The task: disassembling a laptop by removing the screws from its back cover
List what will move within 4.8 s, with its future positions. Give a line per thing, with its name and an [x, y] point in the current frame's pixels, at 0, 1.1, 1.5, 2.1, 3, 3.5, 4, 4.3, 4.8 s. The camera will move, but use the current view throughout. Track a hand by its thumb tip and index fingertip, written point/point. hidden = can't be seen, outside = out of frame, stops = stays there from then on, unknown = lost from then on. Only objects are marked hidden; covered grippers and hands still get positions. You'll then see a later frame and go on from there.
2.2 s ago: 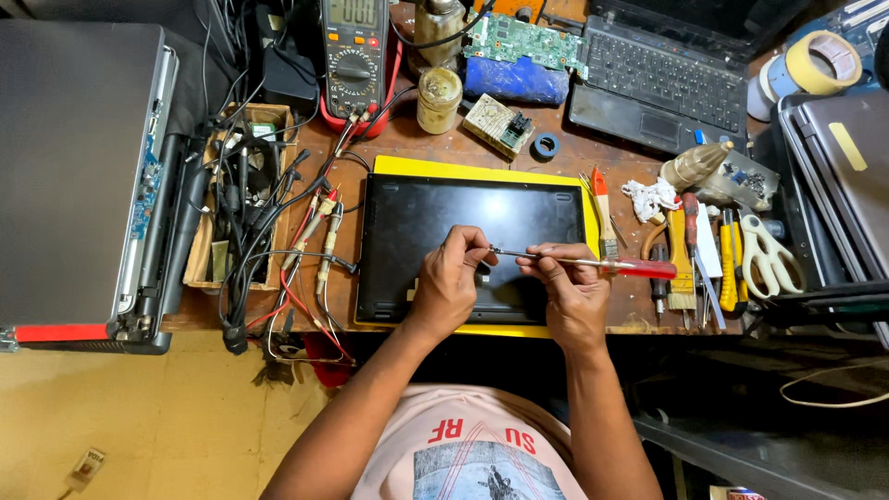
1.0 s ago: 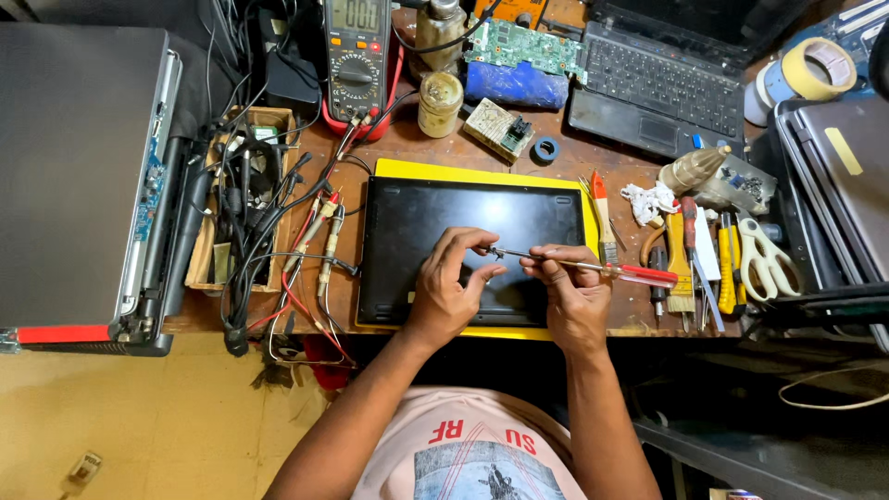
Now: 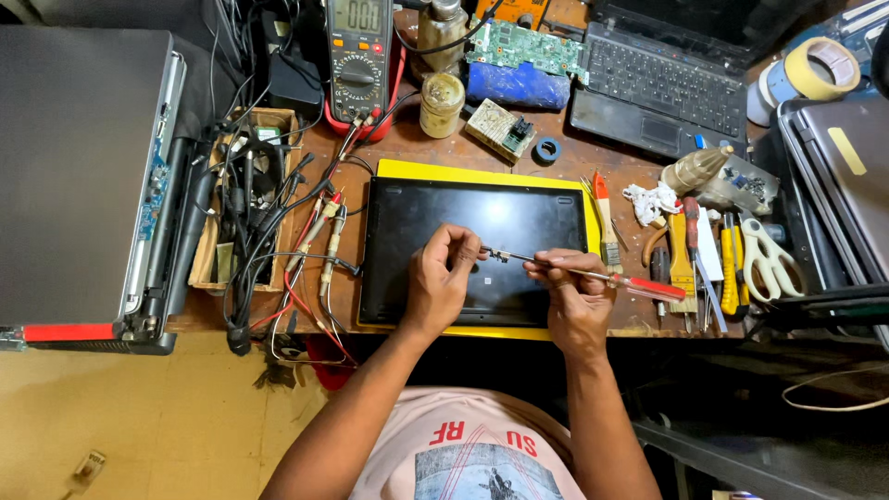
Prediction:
red-handled screwdriver: [597, 276] [572, 276] [568, 272] [602, 289] [545, 295] [538, 307] [592, 281] [587, 267] [579, 265]
left hand: [474, 238]/[476, 250] [488, 262]/[494, 258] [481, 291]/[497, 277] [444, 297]/[452, 276] [470, 337]/[518, 311] [482, 329]/[517, 312] [506, 319]/[498, 279] [490, 286]/[498, 268] [485, 285]/[488, 267]
right hand: [555, 265]/[556, 266] [558, 271]/[548, 266] [555, 275]/[555, 267] [546, 303]/[539, 309] [525, 333]/[522, 252] [525, 321]/[509, 285] [591, 272]/[611, 260] [538, 269]/[543, 260] [537, 267]/[544, 260]

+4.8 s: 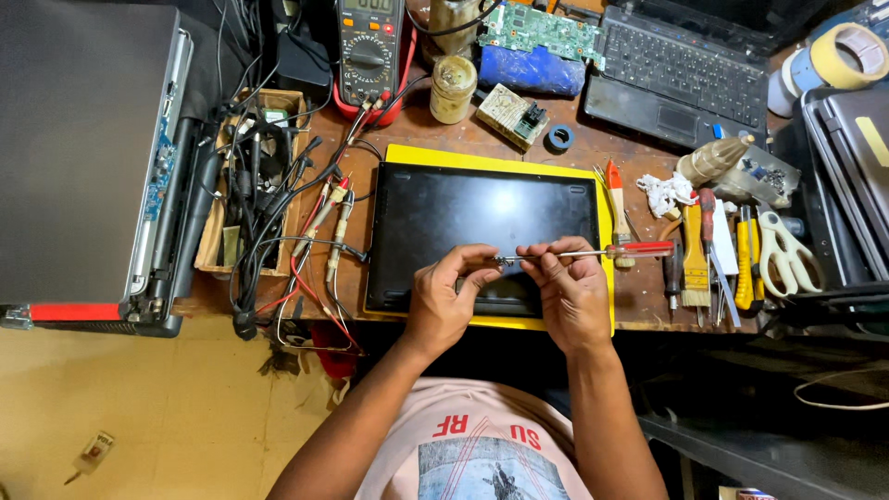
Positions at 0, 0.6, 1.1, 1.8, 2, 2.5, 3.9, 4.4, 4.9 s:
red-handled screwdriver: [590, 253] [594, 253] [594, 256] [619, 273] [633, 279] [729, 305] [709, 291] [701, 286] [706, 297]
left hand: [494, 271]/[497, 253] [490, 269]/[501, 270] [478, 250]/[486, 263] [507, 267]/[507, 270] [519, 265]/[518, 268] [570, 295]/[577, 284] [670, 330]/[681, 288] [662, 300]/[675, 302] [615, 313]/[646, 308]
right hand: [547, 254]/[554, 248] [545, 258]/[553, 251] [549, 257]/[556, 253] [572, 269]/[583, 268] [585, 271]/[596, 270] [643, 292]/[652, 291] [673, 282]/[731, 276] [670, 279]/[735, 271] [679, 300]/[710, 238]

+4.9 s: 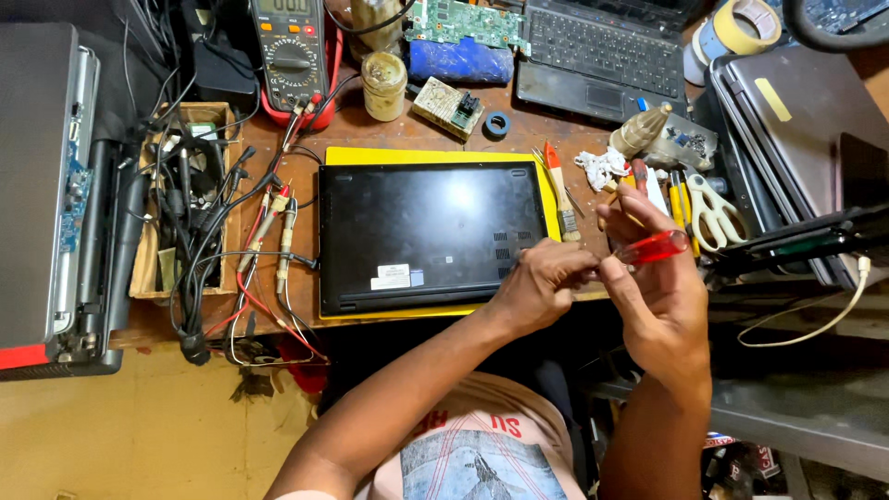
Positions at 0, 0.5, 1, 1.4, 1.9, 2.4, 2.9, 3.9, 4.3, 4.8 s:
red-handled screwdriver: [632, 256] [646, 244] [542, 229] [545, 233] [546, 236] [537, 234] [523, 240] [354, 247] [331, 259] [299, 291]
left hand: [563, 286]/[589, 276] [527, 274]/[548, 259] [453, 263]/[445, 239] [456, 264]/[450, 247] [440, 260]/[451, 249] [431, 260]/[439, 269] [379, 268]/[395, 286] [317, 315]/[298, 294] [324, 313]/[296, 295] [320, 296]/[334, 304]
right hand: [609, 262]/[629, 201] [672, 227]/[682, 223] [487, 235]/[495, 229] [483, 240]/[492, 235] [485, 244]/[493, 240] [478, 247]/[487, 243] [454, 252]/[467, 252] [310, 293]/[311, 289] [300, 306]/[303, 301] [275, 326]/[230, 251]

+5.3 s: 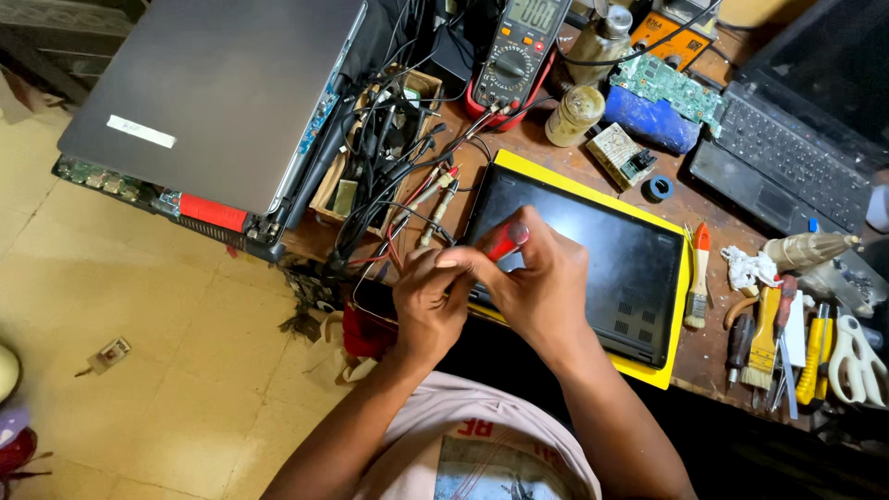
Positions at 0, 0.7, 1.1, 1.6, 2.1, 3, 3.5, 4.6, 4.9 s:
red-handled screwdriver: [493, 250] [477, 242] [471, 238] [596, 229] [599, 235] [600, 244] [600, 245] [527, 166] [527, 161]
left hand: [475, 267]/[471, 269] [461, 255]/[470, 263] [456, 256]/[468, 269] [501, 261]/[506, 242] [506, 252]/[510, 237] [492, 240]/[494, 246] [490, 242]/[494, 251] [469, 250]/[467, 213] [465, 249]/[465, 211]
right hand: [446, 252]/[490, 251] [462, 272]/[462, 207] [459, 249]/[483, 238] [547, 239]/[551, 235] [552, 239]/[556, 239] [565, 236]/[565, 242] [565, 237]/[565, 243] [476, 196]/[497, 201] [469, 188]/[479, 171]

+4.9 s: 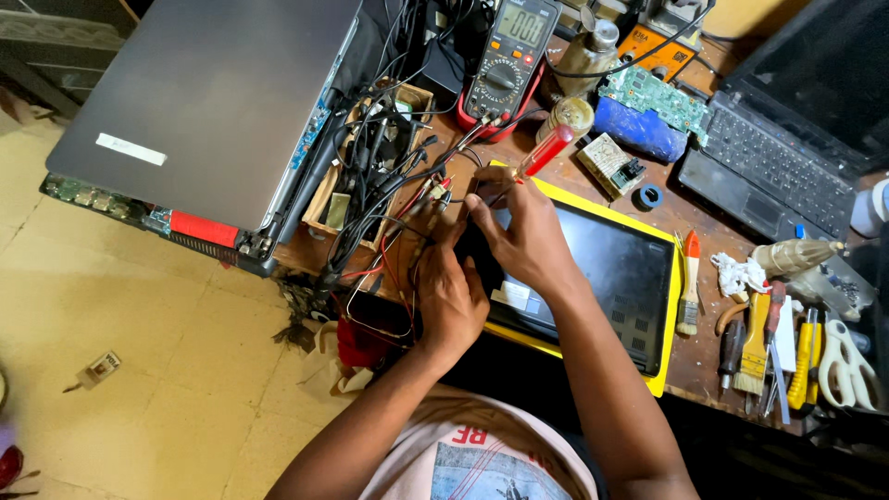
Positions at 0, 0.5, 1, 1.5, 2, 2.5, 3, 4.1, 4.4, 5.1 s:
red-handled screwdriver: [522, 172] [510, 181] [514, 183] [538, 187] [702, 285] [706, 291] [708, 301] [704, 295] [825, 315] [792, 306]
left hand: [462, 259]/[461, 222] [468, 257]/[464, 221] [468, 258]/[465, 220] [478, 263]/[471, 227] [622, 293]/[622, 253] [615, 280]/[619, 274] [597, 253]/[602, 260] [601, 260]/[599, 265] [619, 271]/[619, 249] [622, 284]/[618, 258]
right hand: [465, 199]/[475, 182] [463, 203]/[475, 212] [477, 207]/[482, 208] [484, 208]/[502, 216] [651, 268]/[648, 271] [640, 275]/[642, 279] [648, 279]/[650, 282] [653, 277]/[651, 280] [761, 277]/[735, 282] [726, 286]/[724, 298]

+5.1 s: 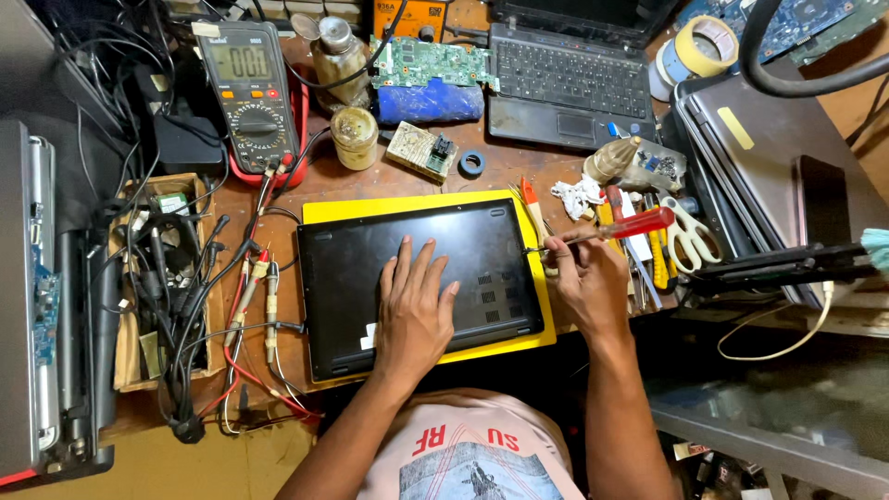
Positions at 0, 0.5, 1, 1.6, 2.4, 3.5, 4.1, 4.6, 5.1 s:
red-handled screwdriver: [603, 233] [584, 217] [574, 221] [588, 218] [562, 235] [555, 237] [550, 261] [555, 260] [592, 179]
left hand: [458, 285]/[446, 260] [454, 287]/[441, 263] [450, 288]/[440, 264] [469, 261]/[454, 253] [477, 264]/[468, 240] [465, 259]/[462, 261] [450, 249]/[446, 249] [457, 252]/[453, 251] [467, 262]/[457, 233]
right hand: [547, 239]/[552, 248] [535, 233]/[536, 246] [520, 235]/[540, 256] [536, 233]/[541, 221] [507, 234]/[504, 239] [505, 240]/[504, 244] [502, 257]/[506, 256] [507, 254]/[509, 253] [537, 189]/[539, 196]

